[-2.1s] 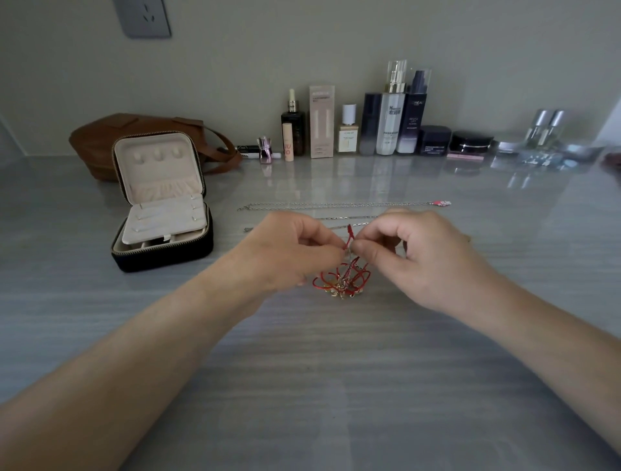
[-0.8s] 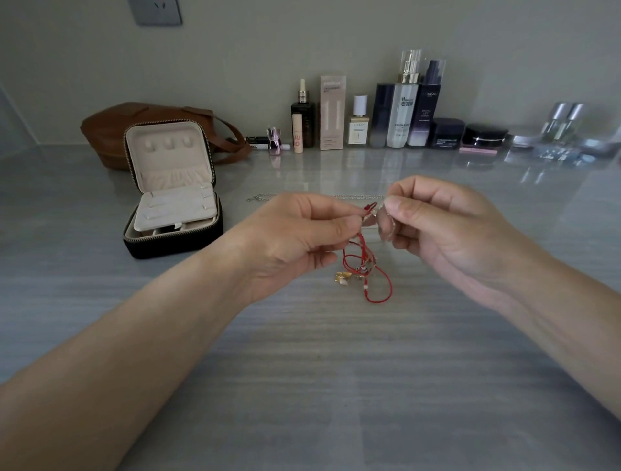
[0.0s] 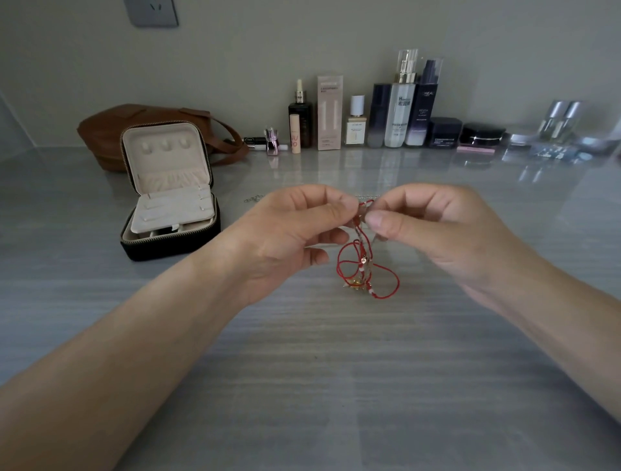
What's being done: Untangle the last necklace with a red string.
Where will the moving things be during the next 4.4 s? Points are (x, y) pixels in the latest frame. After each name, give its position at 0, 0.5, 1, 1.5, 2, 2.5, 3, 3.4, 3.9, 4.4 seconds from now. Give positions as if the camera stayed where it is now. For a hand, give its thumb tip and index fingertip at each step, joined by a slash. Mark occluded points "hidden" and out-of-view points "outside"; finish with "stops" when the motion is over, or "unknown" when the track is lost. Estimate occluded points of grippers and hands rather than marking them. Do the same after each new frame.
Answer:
tangled red string necklace with chains: (362, 262) (361, 272) (367, 256) (363, 210) (361, 239) (359, 252) (365, 272) (361, 265) (358, 264) (364, 268)
left hand: (361, 208)/(363, 214) (367, 216)/(366, 224) (344, 207)/(349, 217) (317, 171)/(318, 178) (319, 159)/(326, 150) (356, 203)/(361, 172) (361, 206)/(368, 220) (354, 198)/(361, 206) (350, 190)/(362, 194) (360, 195)/(373, 201)
right hand: (356, 226)/(362, 223) (371, 222)/(365, 226) (381, 205)/(386, 210) (417, 188)/(425, 184) (376, 214)/(389, 228) (385, 201)/(390, 217) (365, 215)/(372, 240) (371, 201)/(375, 212) (361, 218)/(357, 223) (367, 218)/(359, 209)

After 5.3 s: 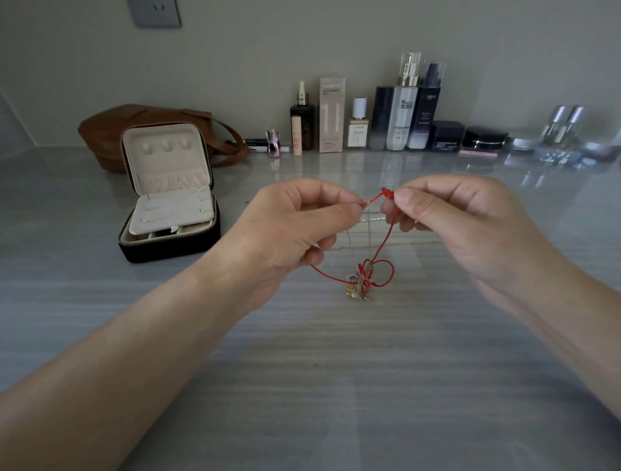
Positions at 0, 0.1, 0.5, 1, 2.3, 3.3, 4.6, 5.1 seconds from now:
tangled red string necklace with chains: (366, 272) (366, 272) (371, 278) (374, 284) (368, 275) (370, 256) (329, 239) (334, 237)
left hand: (362, 216)/(362, 213) (362, 212)/(364, 217) (351, 215)/(364, 211) (356, 226)/(362, 228) (362, 278)/(361, 273) (338, 264)/(334, 271) (316, 170)/(315, 195) (318, 171)/(317, 190)
right hand: (386, 195)/(377, 210) (388, 194)/(379, 211) (398, 191)/(382, 204) (399, 182)/(387, 198) (366, 264)/(367, 258) (392, 213)/(388, 221) (427, 174)/(437, 190) (469, 146)/(464, 163)

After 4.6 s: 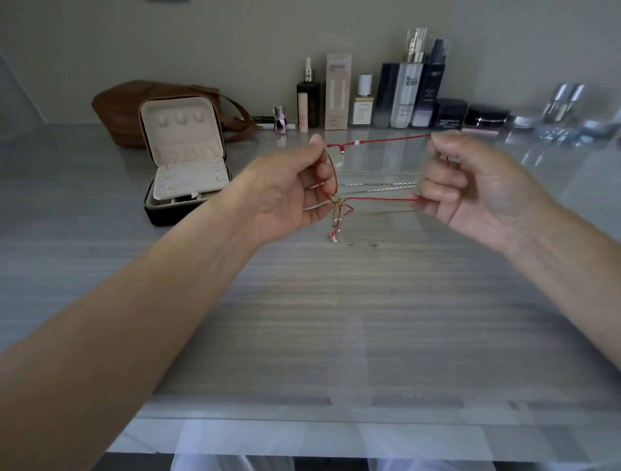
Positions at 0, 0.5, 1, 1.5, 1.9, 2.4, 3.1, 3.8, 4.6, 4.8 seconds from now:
tangled red string necklace with chains: (340, 201) (344, 199) (348, 205) (351, 212) (356, 194) (372, 206) (368, 205) (366, 212) (371, 226) (360, 225)
left hand: (328, 138)/(328, 159) (330, 138)/(330, 155) (336, 136)/(338, 154) (347, 149)/(352, 167) (337, 152)/(341, 167) (371, 204)/(374, 196) (361, 200)/(367, 192) (362, 201)/(367, 196) (379, 211)/(389, 204) (363, 200)/(370, 198)
right hand: (430, 139)/(438, 154) (469, 112)/(464, 128) (375, 176)/(385, 178) (358, 203)/(365, 207) (380, 174)/(381, 188) (386, 158)/(390, 166) (370, 185)/(374, 200) (362, 203)/(366, 202) (381, 179)/(379, 179) (380, 173)/(378, 171)

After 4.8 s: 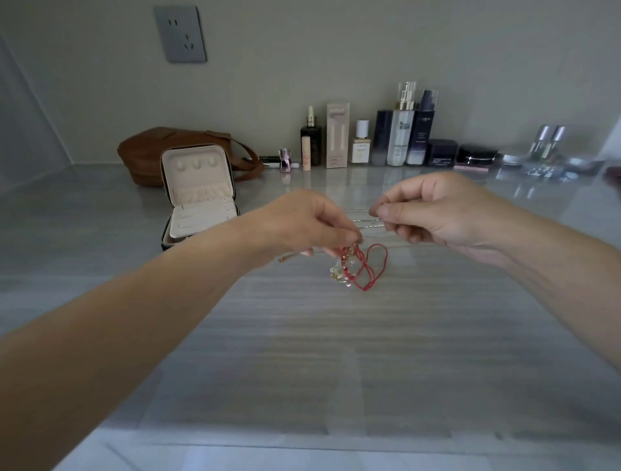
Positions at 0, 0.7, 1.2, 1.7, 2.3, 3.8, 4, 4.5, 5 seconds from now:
tangled red string necklace with chains: (355, 262) (327, 225) (324, 218) (352, 251) (347, 255) (319, 267) (323, 256) (324, 275) (324, 282)
left hand: (358, 239)/(364, 238) (307, 167)/(303, 191) (292, 195)/(299, 214) (327, 224)/(325, 211) (360, 237)/(368, 239) (341, 273)/(341, 263) (328, 252)/(335, 251) (331, 258)/(319, 257) (345, 268)/(345, 269)
right hand: (372, 216)/(370, 215) (372, 214)/(385, 217) (408, 171)/(407, 180) (378, 172)/(370, 182) (375, 161)/(367, 176) (344, 242)/(355, 251) (362, 241)/(367, 250) (356, 264)/(360, 269) (355, 263)/(359, 269)

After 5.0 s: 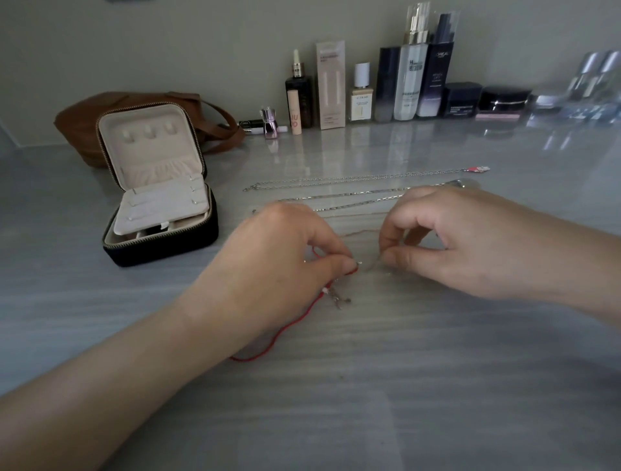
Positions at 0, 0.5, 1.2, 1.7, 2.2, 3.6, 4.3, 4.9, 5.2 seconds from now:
tangled red string necklace with chains: (330, 285) (334, 259) (330, 269) (329, 273) (334, 273) (330, 260) (310, 240) (314, 226) (335, 237)
left hand: (359, 261)/(359, 263) (314, 224)/(301, 252) (327, 242)/(339, 244) (327, 238)/(341, 243) (315, 243)/(327, 251) (314, 256)/(326, 259) (286, 226)/(304, 227) (297, 215)/(304, 210) (337, 218)/(331, 221)
right hand: (376, 259)/(380, 263) (381, 267)/(384, 276) (364, 271)/(379, 272) (340, 273)/(333, 270) (352, 285)/(356, 273) (369, 217)/(375, 239) (384, 272)/(371, 275) (373, 290)/(385, 293) (366, 255)/(357, 244)

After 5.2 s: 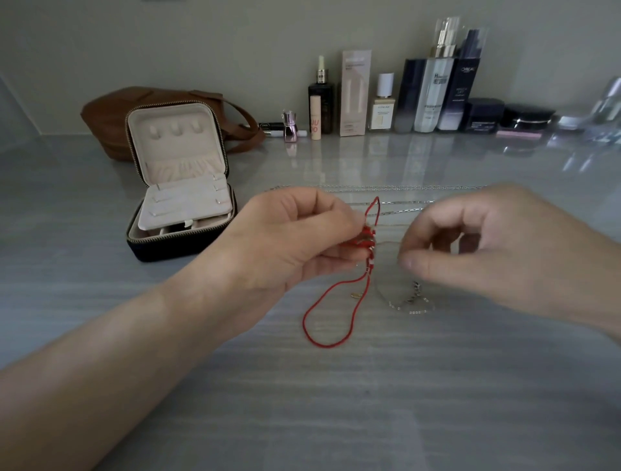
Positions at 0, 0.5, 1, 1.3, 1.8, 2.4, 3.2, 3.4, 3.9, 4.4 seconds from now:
tangled red string necklace with chains: (368, 248) (374, 253) (368, 264) (364, 263) (358, 257) (365, 264) (362, 253) (356, 248) (341, 235) (336, 243)
left hand: (372, 229)/(365, 232) (371, 243)/(364, 229) (371, 246)/(395, 234) (370, 249)/(377, 248) (357, 236)/(361, 241) (378, 237)/(388, 241) (378, 228)/(380, 232) (363, 217)/(367, 229) (339, 202)/(351, 216) (344, 208)/(354, 221)
right hand: (399, 269)/(389, 256) (383, 226)/(376, 226) (387, 243)/(381, 244) (392, 240)/(386, 237) (396, 254)/(385, 243) (400, 224)/(395, 220) (355, 248)/(367, 233) (390, 234)/(393, 233) (381, 243)/(371, 241) (408, 185)/(413, 177)

